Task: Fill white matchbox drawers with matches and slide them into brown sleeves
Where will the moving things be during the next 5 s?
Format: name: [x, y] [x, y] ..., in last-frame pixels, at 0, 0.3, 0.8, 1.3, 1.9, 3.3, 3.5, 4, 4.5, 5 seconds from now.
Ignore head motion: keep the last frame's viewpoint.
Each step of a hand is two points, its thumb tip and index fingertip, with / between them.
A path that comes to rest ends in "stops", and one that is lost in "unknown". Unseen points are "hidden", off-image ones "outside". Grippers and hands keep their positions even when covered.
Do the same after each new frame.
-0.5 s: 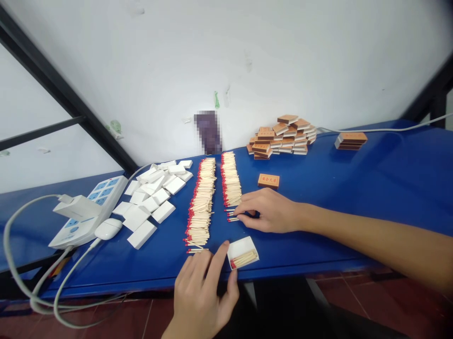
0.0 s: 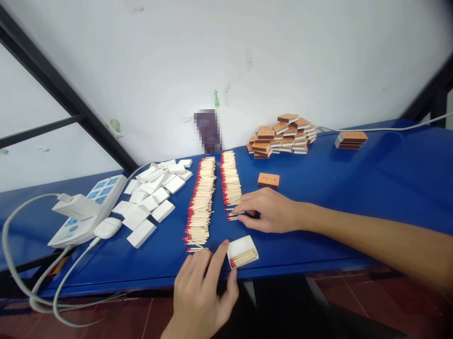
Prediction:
right hand: [242, 217]/[237, 221] [241, 217]/[240, 223] [240, 213]/[235, 217] [240, 210]/[244, 217] [240, 212]/[242, 219] [239, 215]/[238, 217] [239, 215]/[239, 218] [238, 215]/[239, 220] [241, 204]/[237, 206] [241, 207]/[240, 212]

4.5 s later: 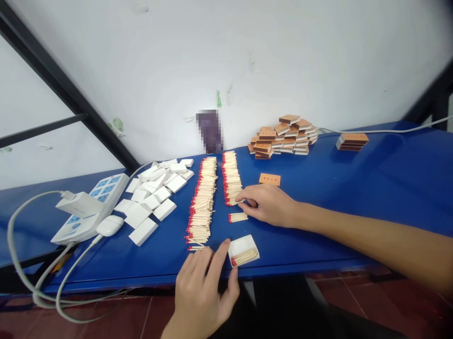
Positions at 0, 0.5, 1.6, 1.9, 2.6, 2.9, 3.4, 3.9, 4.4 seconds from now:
right hand: [243, 204]/[238, 206] [242, 207]/[241, 212] [241, 209]/[243, 213] [241, 205]/[240, 210] [242, 207]/[242, 216] [241, 208]/[244, 218] [243, 209]/[243, 217] [247, 209]/[247, 216] [239, 217]/[237, 215]

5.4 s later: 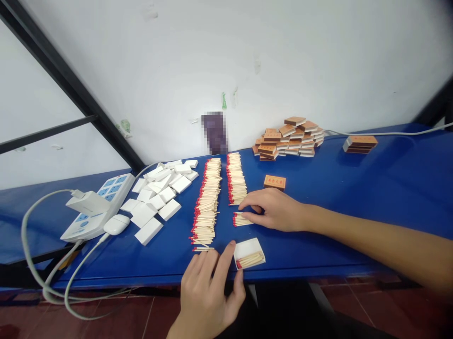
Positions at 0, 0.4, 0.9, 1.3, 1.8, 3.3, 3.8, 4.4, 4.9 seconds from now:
bunch of red-tipped matches: [242, 219] [243, 219] [243, 219] [242, 218] [243, 216] [246, 221] [247, 251] stops
right hand: [244, 215]/[242, 214] [244, 213]/[243, 214] [245, 210]/[244, 215] [247, 222]/[242, 217] [244, 220]/[243, 221] [246, 225]/[246, 227] [252, 254]/[246, 259] [250, 254]/[246, 259] [253, 233]/[245, 236]

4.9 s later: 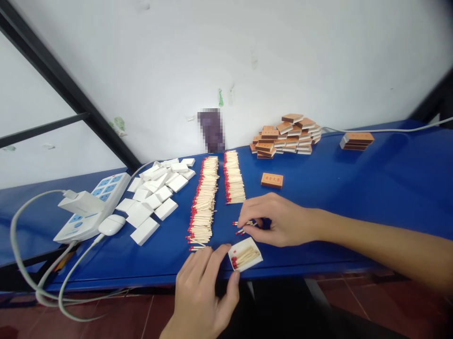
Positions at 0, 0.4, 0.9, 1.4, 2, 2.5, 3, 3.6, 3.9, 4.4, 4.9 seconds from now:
few red-tipped matches: [241, 226] [241, 226] [243, 226] [243, 223] [253, 229] [240, 231] [237, 245] hidden hidden hidden hidden
right hand: [249, 232]/[241, 235] [252, 224]/[246, 222] [245, 230]/[244, 226] [248, 225]/[246, 225] [257, 231]/[261, 232] [246, 228]/[249, 231] [242, 246]/[241, 245] [248, 210]/[256, 215] [247, 208]/[247, 210] [246, 211]/[239, 210] [247, 212]/[241, 212]

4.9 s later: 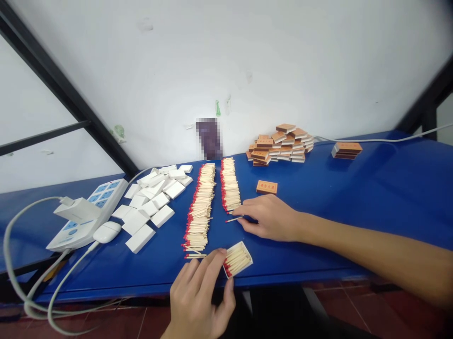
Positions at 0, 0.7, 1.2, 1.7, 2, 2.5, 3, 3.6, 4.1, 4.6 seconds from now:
right hand: [241, 219]/[236, 219] [233, 227]/[237, 223] [236, 222]/[232, 224] [239, 213]/[237, 215] [234, 211]/[237, 213] [238, 213]/[239, 217] [239, 214]/[240, 217] [241, 217]/[242, 222] [242, 223]/[242, 227] [241, 226]/[244, 229]

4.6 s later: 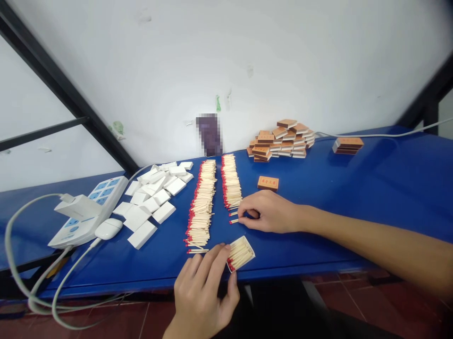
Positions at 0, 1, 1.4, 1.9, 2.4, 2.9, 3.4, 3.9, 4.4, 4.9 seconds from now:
right hand: [244, 221]/[246, 224] [242, 213]/[242, 218] [241, 213]/[243, 219] [241, 210]/[239, 213] [243, 209]/[242, 215] [242, 210]/[239, 214] [243, 209]/[239, 213] [243, 211]/[247, 218] [243, 210]/[247, 216] [243, 211]/[240, 214]

